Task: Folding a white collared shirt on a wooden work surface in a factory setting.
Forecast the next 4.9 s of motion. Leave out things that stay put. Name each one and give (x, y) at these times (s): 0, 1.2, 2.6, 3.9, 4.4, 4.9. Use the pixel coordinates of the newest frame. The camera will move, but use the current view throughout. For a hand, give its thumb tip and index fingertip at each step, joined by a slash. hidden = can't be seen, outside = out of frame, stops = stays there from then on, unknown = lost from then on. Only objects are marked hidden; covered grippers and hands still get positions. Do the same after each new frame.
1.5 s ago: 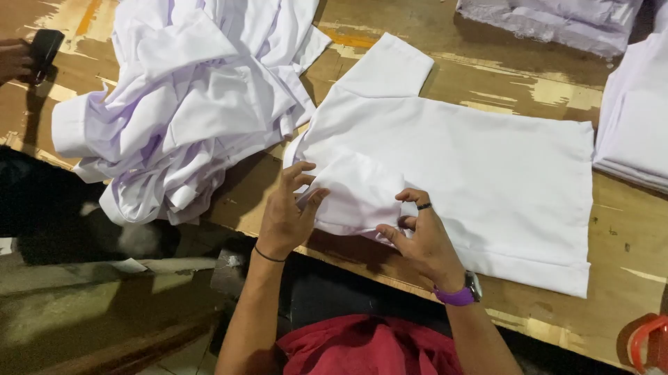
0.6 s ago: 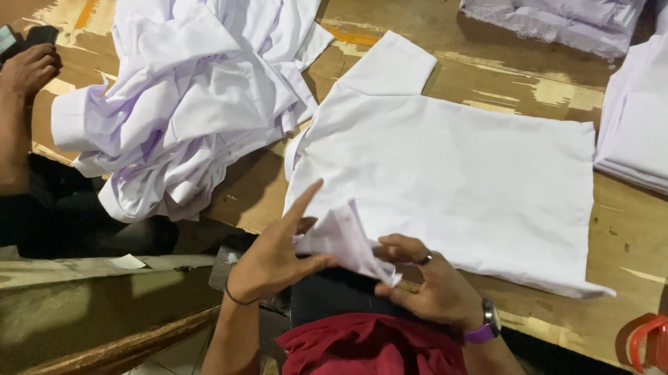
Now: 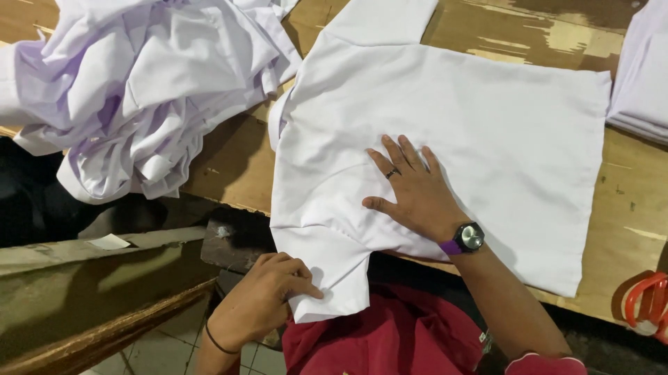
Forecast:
white short-sleeved collared shirt: (433, 156) (444, 163) (435, 161) (434, 94) (432, 102) (429, 115)
left hand: (288, 298)/(323, 299) (294, 204)/(278, 216) (310, 111)/(276, 100) (362, 175)/(364, 137) (358, 230)/(362, 188) (351, 245)/(364, 225)
right hand: (364, 200)/(372, 151) (560, 274)/(573, 276) (496, 179)/(520, 154) (504, 202)/(523, 168) (511, 223)/(521, 204) (524, 207)/(539, 183)

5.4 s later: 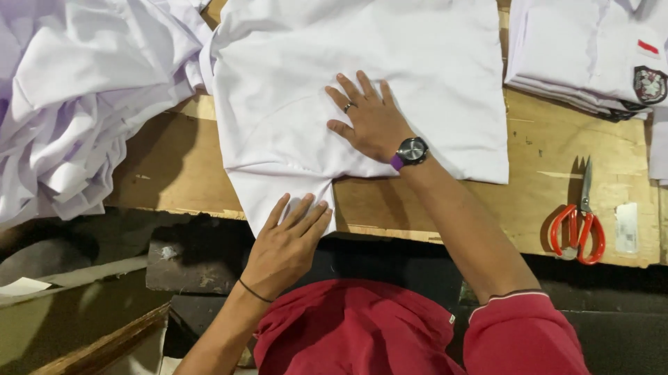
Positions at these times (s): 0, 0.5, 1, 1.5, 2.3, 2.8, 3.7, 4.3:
white short-sleeved collared shirt: (360, 83) (361, 71) (346, 73) (327, 76) (340, 77) (350, 81) (362, 96) (359, 97)
left hand: (319, 231)/(332, 212) (330, 224)/(324, 195) (232, 168)/(229, 179) (208, 129)/(211, 140) (212, 132)/(205, 148) (213, 124)/(215, 146) outside (366, 10)/outside
right hand: (324, 123)/(331, 92) (314, 101)/(312, 68) (228, 67)/(231, 27) (244, 12)/(243, 11) outside outside (432, 8)/(434, 1) (466, 0)/(471, 7)

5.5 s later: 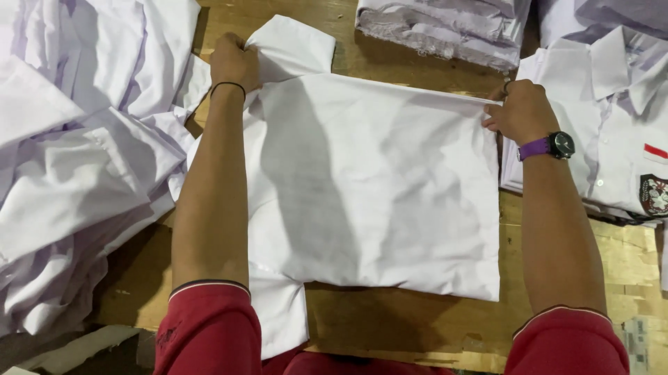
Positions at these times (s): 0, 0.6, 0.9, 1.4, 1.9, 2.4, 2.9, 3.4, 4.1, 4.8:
white short-sleeved collared shirt: (355, 185) (351, 191) (350, 193) (349, 191) (346, 194) (338, 197) (340, 193) (345, 189) (347, 186) (349, 184)
left hand: (245, 51)/(245, 55) (241, 83)/(226, 92) (241, 125)/(238, 117) (238, 145)/(241, 132) (198, 104)/(219, 82) (210, 106)/(235, 86) (226, 85)/(225, 80) (221, 86)/(227, 85) (224, 94)/(251, 77) (209, 101)/(244, 87)
right hand: (487, 109)/(491, 104) (504, 127)/(502, 137) (493, 140)/(497, 144) (491, 156)/(496, 151) (293, 80)/(321, 82) (316, 82)/(309, 62) (325, 73)/(324, 68) (317, 163)/(311, 156) (414, 140)/(426, 105) (498, 125)/(473, 105)

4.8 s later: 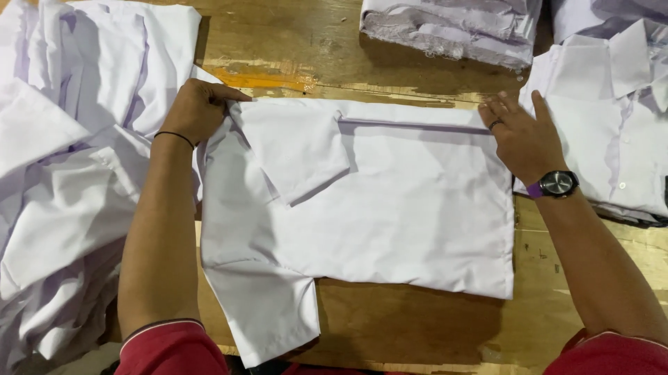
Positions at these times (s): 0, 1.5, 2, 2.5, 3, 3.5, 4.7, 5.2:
white short-sleeved collared shirt: (358, 193) (360, 191) (361, 193) (366, 193) (365, 207) (353, 221) (367, 200) (370, 203)
left hand: (213, 114)/(248, 99) (223, 75)/(222, 91) (249, 101)/(239, 102) (300, 134)/(296, 99) (251, 260)/(248, 236) (251, 334)/(243, 313) (273, 246)/(278, 223) (263, 185)/(263, 183)
right hand: (511, 127)/(484, 107) (516, 136)/(509, 129) (506, 126)/(499, 119) (481, 141)/(490, 116) (460, 254)/(464, 225) (453, 288)/(457, 256) (456, 286)/(457, 263) (452, 285)/(456, 263)

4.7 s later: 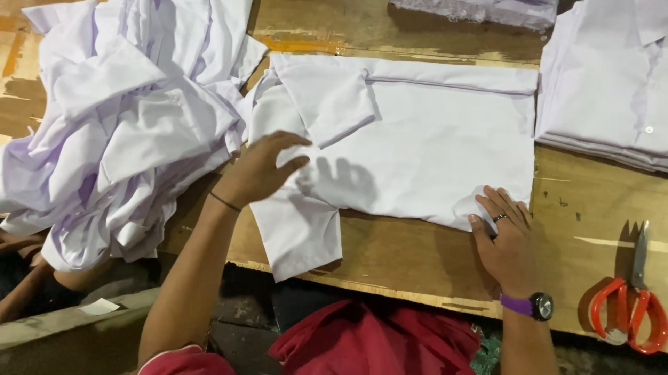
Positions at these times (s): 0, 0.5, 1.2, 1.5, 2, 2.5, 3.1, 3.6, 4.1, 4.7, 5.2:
white short-sleeved collared shirt: (391, 141) (393, 140) (389, 140) (381, 134) (383, 140) (382, 133) (387, 121) (388, 121) (390, 125) (387, 120) (386, 119)
left hand: (306, 159)/(311, 145) (300, 126)/(300, 125) (260, 212)/(250, 214) (247, 212)/(253, 224) (272, 249)/(257, 208) (268, 187)/(275, 178) (295, 119)/(304, 115) (259, 126)/(258, 117) (260, 155)/(257, 165) (259, 159)/(259, 158) (262, 156)/(266, 156)
right hand: (474, 219)/(476, 200) (470, 217)/(475, 199) (468, 234)/(473, 208) (489, 238)/(484, 217) (517, 246)/(516, 225) (538, 207)/(535, 198) (528, 178)/(524, 173) (526, 179)/(524, 173) (525, 183)/(525, 174) (396, 58)/(394, 59) (275, 54)/(282, 61)

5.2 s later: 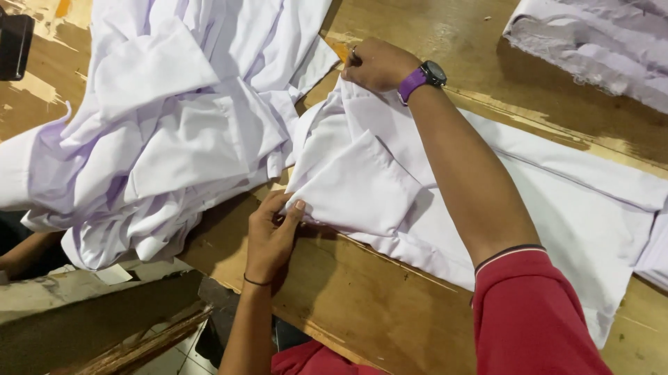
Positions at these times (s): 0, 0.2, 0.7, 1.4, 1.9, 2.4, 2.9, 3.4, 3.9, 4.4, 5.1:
white short-sleeved collared shirt: (454, 193) (453, 187) (452, 187) (442, 193) (437, 192) (448, 201) (425, 222) (427, 221) (424, 238) (422, 245) (424, 238)
left hand: (301, 201)/(305, 196) (301, 200)/(304, 203) (298, 195)/(297, 189) (293, 191)/(291, 192) (286, 184)/(284, 189) (286, 188)/(283, 191) (266, 222)/(256, 221) (314, 204)/(292, 182) (249, 302)/(258, 311) (305, 295)/(309, 284) (385, 335)/(377, 279)
right hand: (345, 73)/(351, 81) (349, 63)/(371, 70) (365, 56)/(369, 58) (366, 130)/(384, 127) (393, 258)/(401, 225) (525, 293)/(542, 260) (564, 325)/(564, 320) (565, 323)/(565, 317) (558, 369)/(560, 365) outside (478, 293)/(505, 255)

